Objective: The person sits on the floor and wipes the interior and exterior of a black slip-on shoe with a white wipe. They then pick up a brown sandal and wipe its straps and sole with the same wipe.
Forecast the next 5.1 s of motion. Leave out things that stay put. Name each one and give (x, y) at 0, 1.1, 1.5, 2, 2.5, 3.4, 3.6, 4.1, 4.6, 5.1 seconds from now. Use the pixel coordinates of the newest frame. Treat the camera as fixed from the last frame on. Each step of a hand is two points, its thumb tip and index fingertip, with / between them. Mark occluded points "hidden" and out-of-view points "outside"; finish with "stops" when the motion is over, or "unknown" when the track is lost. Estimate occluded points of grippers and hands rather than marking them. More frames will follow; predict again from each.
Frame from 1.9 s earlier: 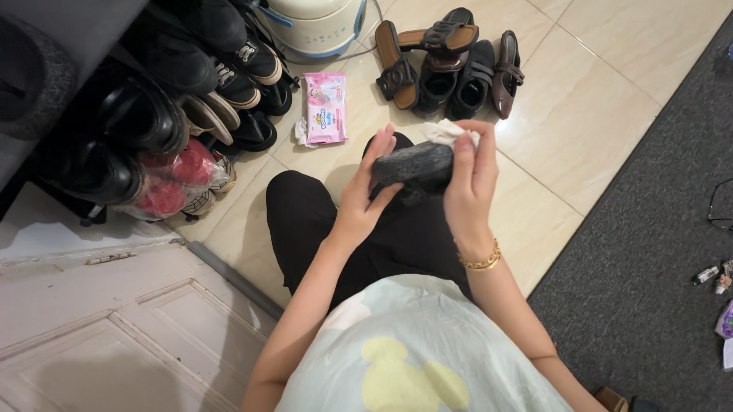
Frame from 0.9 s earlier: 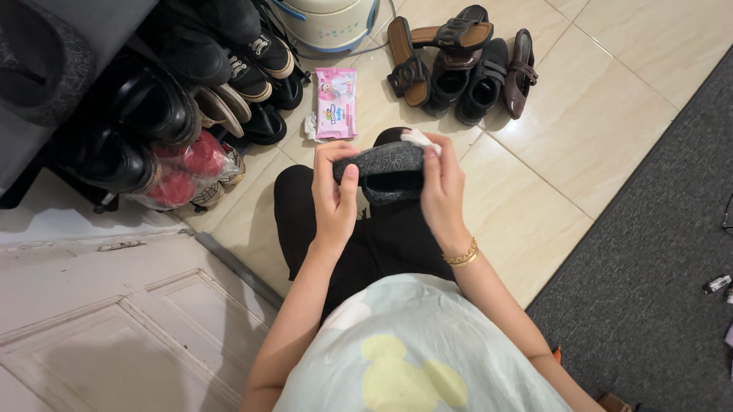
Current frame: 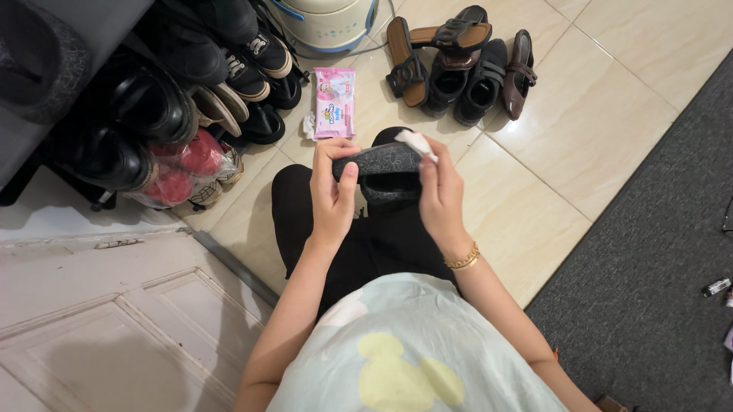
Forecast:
black patterned flip-flop: (384, 171) (382, 169) (387, 168) (388, 166) (386, 168) (387, 172) (388, 171) (385, 170) (373, 171) (361, 164)
white wet wipe: (416, 143) (414, 145) (424, 144) (440, 152) (437, 150) (427, 147) (435, 148) (426, 143) (415, 144) (452, 139)
left hand: (355, 163)/(353, 155) (350, 159)/(352, 151) (351, 158)/(352, 150) (348, 156)/(348, 149) (346, 157)/(347, 149) (355, 162)/(353, 154) (351, 162)/(350, 155) (370, 170)/(350, 151) (356, 173)/(336, 151) (293, 164)/(295, 156)
right hand: (428, 158)/(417, 138) (421, 156)/(403, 133) (434, 152)/(416, 133) (447, 158)/(435, 140) (446, 159)/(435, 142) (437, 160)/(424, 138) (443, 161)/(433, 139) (437, 157)/(428, 131) (423, 154)/(409, 135) (460, 146)/(456, 126)

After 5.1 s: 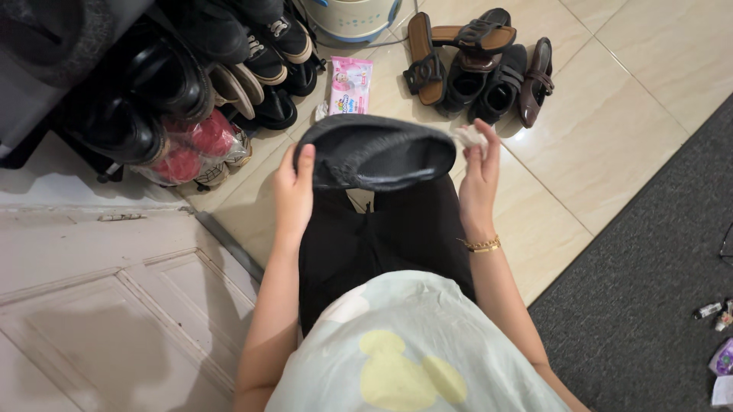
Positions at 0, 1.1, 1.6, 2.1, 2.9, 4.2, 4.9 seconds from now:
black patterned flip-flop: (376, 153) (357, 84) (355, 88) (342, 91) (213, 67) (101, 9) (100, 21)
black patterned flip-flop: (55, 34) (55, 34) (55, 34) (55, 34) (55, 34) (10, 77) (52, 68)
white wet wipe: (468, 137) hidden (349, 151) (335, 133) hidden (162, 102) (233, 116)
left hand: (308, 146)/(309, 139) (303, 153)/(284, 131) (310, 147)/(281, 128) (303, 148)/(285, 137) (230, 192)/(196, 165) (12, 165)/outside (178, 120)/(169, 102)
right hand: (476, 145)/(474, 125) (411, 82)/(398, 69) (349, 148)/(345, 136) (337, 144)/(334, 134) (255, 165)/(249, 147) (134, 58)/(147, 85) (213, 94)/(217, 103)

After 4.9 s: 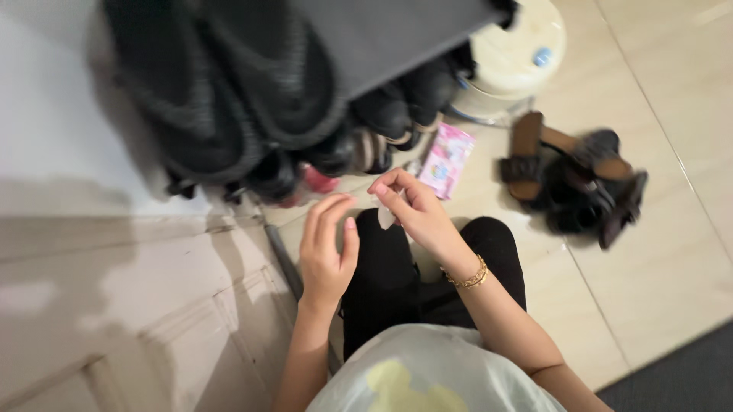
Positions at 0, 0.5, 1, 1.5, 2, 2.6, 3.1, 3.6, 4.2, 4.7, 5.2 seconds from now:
white wet wipe: (388, 212) (528, 231) (585, 224) (585, 222) (591, 254) (610, 286) (575, 299) (578, 273) (550, 300) (571, 294) (567, 306)
brown sandal with black straps: (586, 154) (586, 154) (586, 154) (601, 175) (600, 161) (541, 191) (496, 195) (505, 207) (495, 203) (504, 205) (501, 206)
left hand: (350, 216)/(349, 199) (517, 220)/(522, 216) (578, 212)/(580, 214) (569, 215)/(568, 218) (583, 194)/(573, 182) (543, 249)/(524, 217) (507, 253)/(490, 221) (514, 266)/(496, 231) (508, 261)/(492, 230) (514, 263)/(501, 233) (518, 269)/(503, 236)
right hand: (380, 189)/(372, 191) (533, 214)/(525, 215) (600, 210)/(589, 213) (604, 209)/(597, 214) (609, 239)/(602, 221) (601, 284)/(620, 280) (562, 321)/(592, 289) (572, 282)/(590, 275) (544, 321)/(549, 309) (549, 317)/(565, 312) (556, 319)/(571, 315)

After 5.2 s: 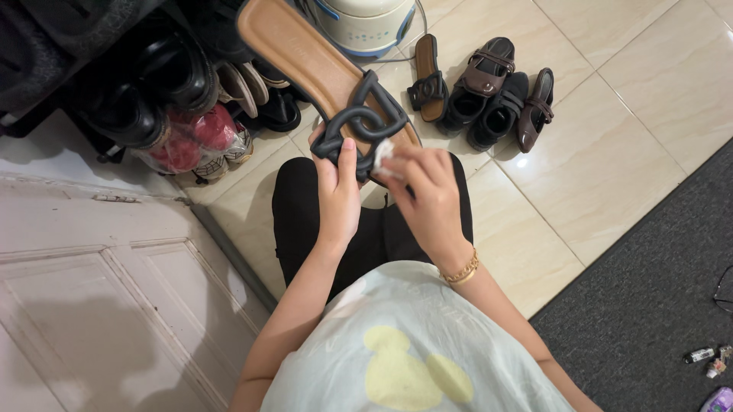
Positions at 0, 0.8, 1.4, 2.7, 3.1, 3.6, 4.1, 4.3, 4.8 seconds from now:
white wet wipe: (385, 158) (408, 157) (430, 116) (390, 127) (425, 111) (400, 160) (379, 142) (369, 178) (370, 160)
brown sandal with black straps: (328, 89) (332, 95) (367, 109) (375, 101) (364, 110) (366, 119) (396, 117) (387, 111) (391, 112)
left hand: (348, 143)/(334, 118) (344, 144)/(331, 123) (349, 150)/(345, 126) (364, 151)/(355, 130) (338, 147)/(343, 135) (341, 151)/(347, 139) (358, 145)/(372, 139) (348, 144)/(360, 133) (349, 145)/(364, 137)
right hand: (384, 177)/(386, 163) (406, 170)/(412, 160) (426, 133)/(436, 112) (395, 152)/(388, 128) (428, 130)/(432, 111) (402, 180)/(398, 160) (379, 168)/(375, 147) (373, 199)/(366, 183) (372, 188)/(364, 167)

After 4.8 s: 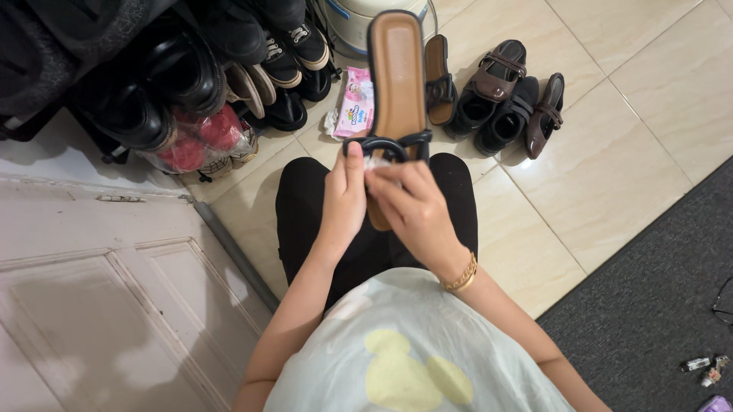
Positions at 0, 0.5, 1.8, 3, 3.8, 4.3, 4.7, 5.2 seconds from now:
white wet wipe: (376, 165) (381, 159) (451, 153) (389, 170) (433, 166) (391, 179) (389, 149) (403, 117)
brown sandal with black straps: (397, 114) (383, 115) (387, 122) (382, 103) (385, 123) (369, 108) (361, 107) (386, 103)
left hand: (354, 148)/(370, 139) (344, 142)/(360, 135) (387, 174)/(396, 161) (369, 151)/(366, 118) (383, 162)/(383, 137) (369, 154)/(364, 127) (365, 151)/(354, 121) (385, 161)/(373, 124)
right hand: (376, 193)/(369, 172) (388, 185)/(382, 166) (430, 148)/(437, 140) (390, 190)/(384, 172) (434, 175)/(434, 162) (398, 194)/(393, 179) (389, 177)/(383, 158) (416, 147)/(414, 122)

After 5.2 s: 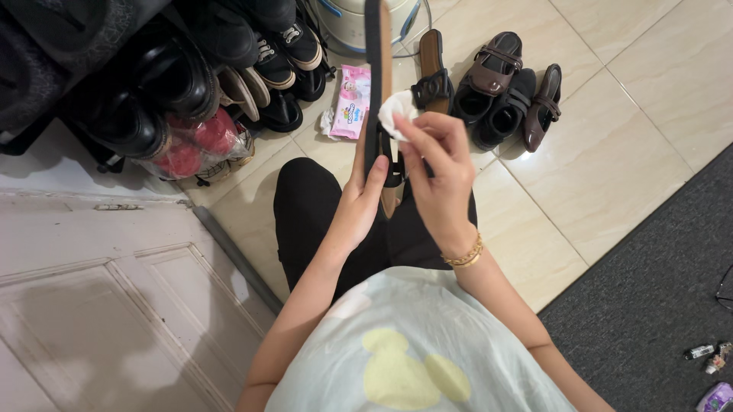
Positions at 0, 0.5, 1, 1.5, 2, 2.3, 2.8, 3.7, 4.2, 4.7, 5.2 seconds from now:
white wet wipe: (397, 114) (453, 122) (407, 136) (411, 143) (459, 114) (396, 165) (421, 145) (424, 138) (464, 128) (417, 176) (408, 161)
brown sandal with black straps: (380, 101) (368, 105) (394, 125) (386, 129) (409, 168) (414, 154) (402, 169) (406, 169) (424, 171) (417, 182) (400, 184)
left hand: (381, 159)/(368, 122) (344, 150)/(382, 144) (352, 157)/(382, 148) (363, 155)/(363, 140) (385, 188)/(383, 165) (384, 180)/(378, 157) (382, 187)/(374, 164) (383, 187)/(380, 161) (400, 209)/(397, 170) (417, 184)/(413, 134) (407, 191)/(390, 166)
right hand: (412, 145)/(409, 119) (451, 153)/(449, 143) (406, 154)/(404, 137) (413, 167)/(417, 149) (449, 131)/(457, 121) (397, 184)/(397, 168) (424, 163)/(429, 144) (427, 149)/(432, 138) (457, 129)/(464, 125) (419, 181)/(421, 169) (424, 167)/(420, 152)

